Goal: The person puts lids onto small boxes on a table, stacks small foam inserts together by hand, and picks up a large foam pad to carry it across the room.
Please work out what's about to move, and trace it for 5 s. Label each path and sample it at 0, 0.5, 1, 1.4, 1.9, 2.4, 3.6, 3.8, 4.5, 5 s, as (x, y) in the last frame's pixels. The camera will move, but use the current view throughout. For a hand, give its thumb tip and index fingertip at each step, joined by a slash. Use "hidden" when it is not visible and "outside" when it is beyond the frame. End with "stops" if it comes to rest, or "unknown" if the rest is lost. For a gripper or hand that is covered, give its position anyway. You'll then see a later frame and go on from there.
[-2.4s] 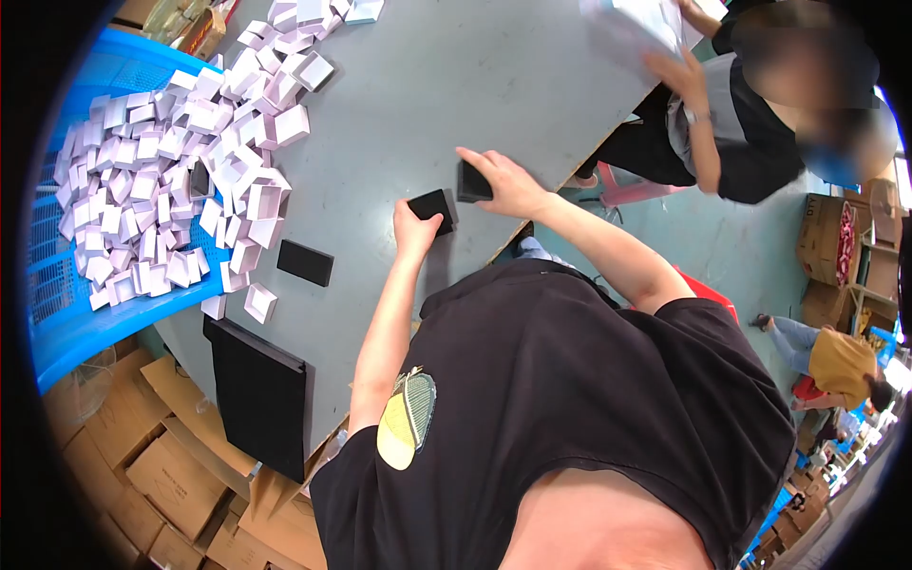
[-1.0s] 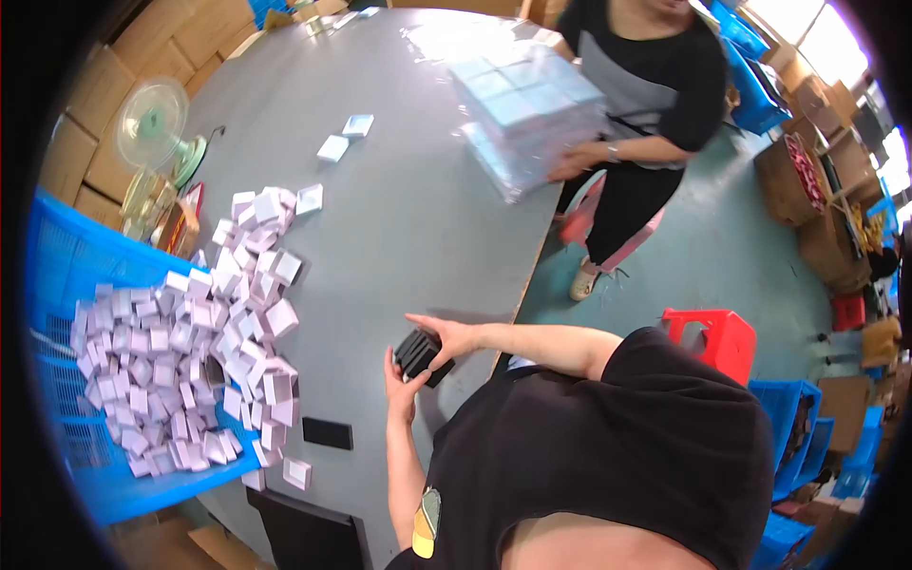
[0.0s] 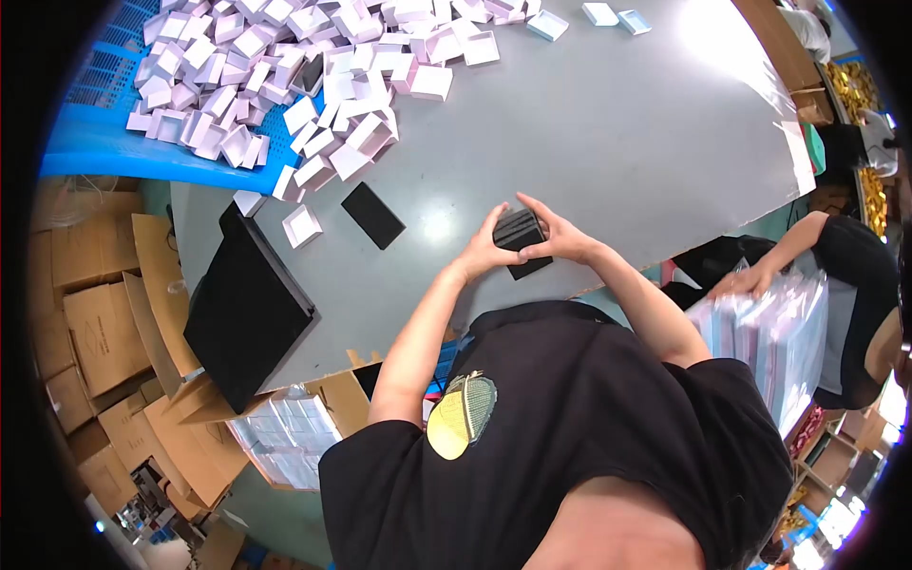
stack of small black foam inserts: (519, 232) (510, 239) (544, 258) (556, 261) (615, 268) (642, 265) (532, 296) (497, 339) (439, 358) (407, 258)
flat black foam strip: (373, 215) (374, 214) (382, 216) (500, 274) (557, 274) (597, 271) hidden hidden hidden hidden
left hand: (521, 259)/(502, 203) (376, 202)/(350, 212) (388, 208)/(370, 205) (529, 273)/(534, 251) (589, 279)/(597, 265) (626, 274)/(631, 258) (545, 313)/(512, 282) (499, 357)/(487, 324) (434, 384)/(407, 358) (426, 381)/(423, 370)
right hand: (525, 255)/(520, 195) (514, 246)/(508, 212) (549, 269)/(546, 237) (580, 286)/(567, 238) (641, 292)/(622, 253) (664, 282)/(644, 246) (541, 284)/(524, 268) (505, 315)/(494, 303) (437, 363)/(427, 345) (399, 244)/(398, 249)

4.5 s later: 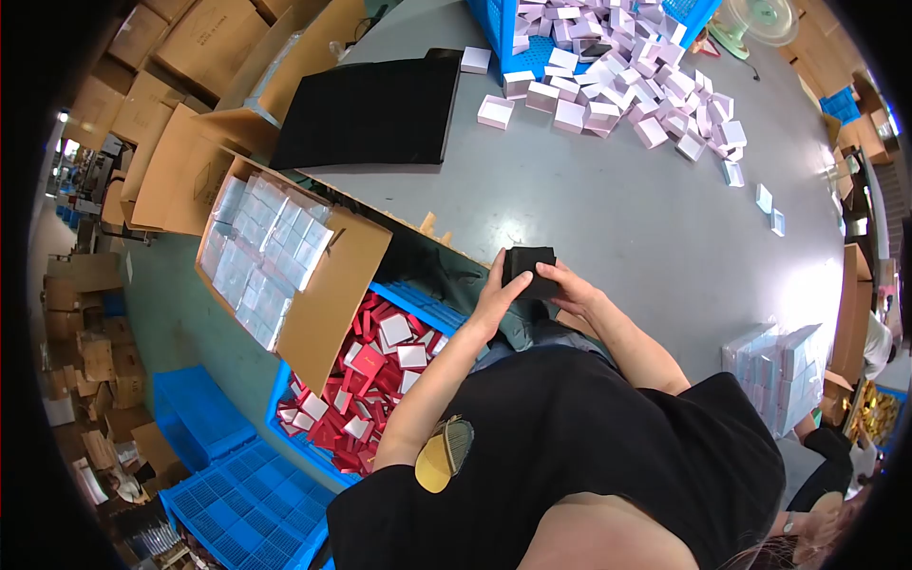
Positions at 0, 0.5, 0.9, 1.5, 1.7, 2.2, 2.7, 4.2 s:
stack of small black foam inserts: (530, 271) (560, 198) (558, 147) (567, 140) stops
large black foam pad: (370, 114) (370, 114) (370, 114) (370, 114) (370, 114) (366, 123) (372, 121) (272, 501)
left hand: (529, 273)/(504, 249) (496, 279)/(491, 275) (441, 402)/(444, 404) (434, 391)/(437, 390) (387, 339)/(394, 338) (354, 154)/(363, 165) (340, 131)/(345, 143) outside/(255, 559)
right hand: (539, 265)/(526, 255) (575, 182)/(559, 187) (567, 132)/(556, 142) (586, 116)/(602, 107) (557, 115)/(563, 92) (409, 67)/(411, 51) (374, 65)/(390, 74) (261, 498)/(264, 487)

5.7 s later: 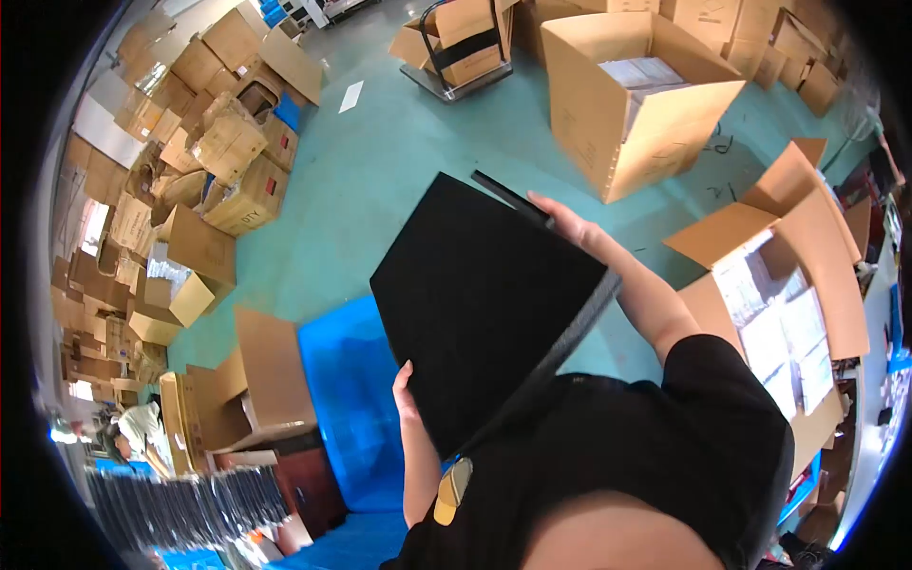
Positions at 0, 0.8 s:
large black foam pad: (482, 302) (338, 96)
left hand: (409, 360)/(425, 345) (309, 117)/(318, 120)
right hand: (531, 192)/(513, 220) (385, 71)/(379, 79)

